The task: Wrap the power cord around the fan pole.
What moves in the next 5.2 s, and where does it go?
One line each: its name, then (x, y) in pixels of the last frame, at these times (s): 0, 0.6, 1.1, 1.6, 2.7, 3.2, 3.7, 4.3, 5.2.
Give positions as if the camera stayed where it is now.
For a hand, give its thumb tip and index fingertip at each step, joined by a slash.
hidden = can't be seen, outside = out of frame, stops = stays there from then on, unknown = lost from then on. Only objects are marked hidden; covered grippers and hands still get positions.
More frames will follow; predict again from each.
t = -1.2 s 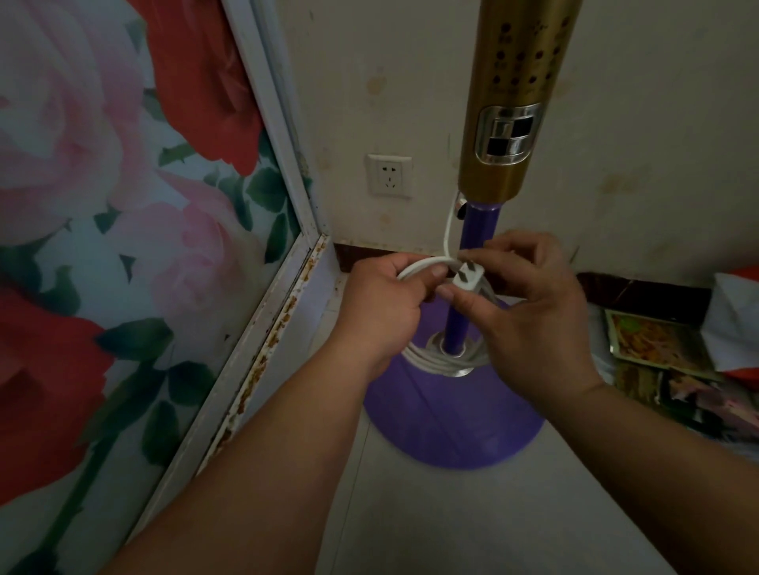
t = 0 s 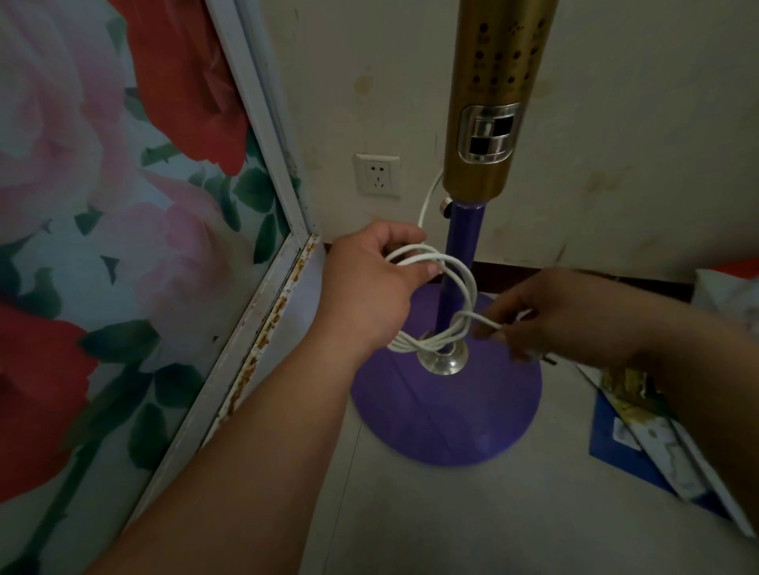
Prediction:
white power cord with plug: (432, 299) (453, 333) (505, 301) (473, 293) (453, 297) (441, 305) (446, 299) (411, 288) (432, 279)
left hand: (432, 264)/(425, 234) (454, 293)/(471, 271) (538, 335)/(478, 231) (485, 319)/(466, 254) (471, 286)/(408, 221) (432, 295)/(441, 286) (431, 272)/(444, 273) (405, 272)/(408, 272) (433, 305)/(439, 270)
right hand: (492, 333)/(480, 339) (472, 302)/(479, 321) (505, 258)/(505, 289) (486, 268)/(494, 302) (516, 258)/(522, 289) (501, 302)/(496, 312) (503, 296)/(495, 297) (491, 312)/(485, 295) (488, 317)/(483, 312)

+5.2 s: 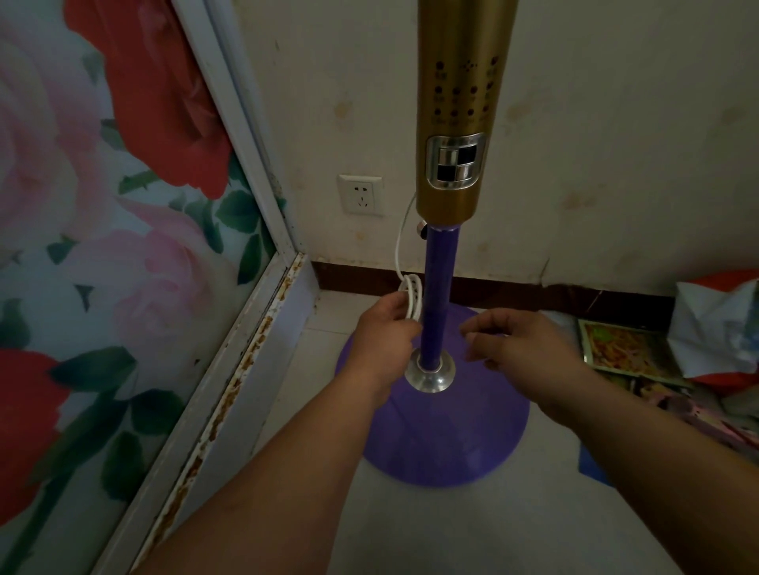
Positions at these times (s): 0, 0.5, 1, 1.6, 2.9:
left hand: (413, 325)/(419, 290) (410, 332)/(422, 294) (409, 329)/(409, 292) (406, 328)/(395, 287) (408, 326)/(378, 281)

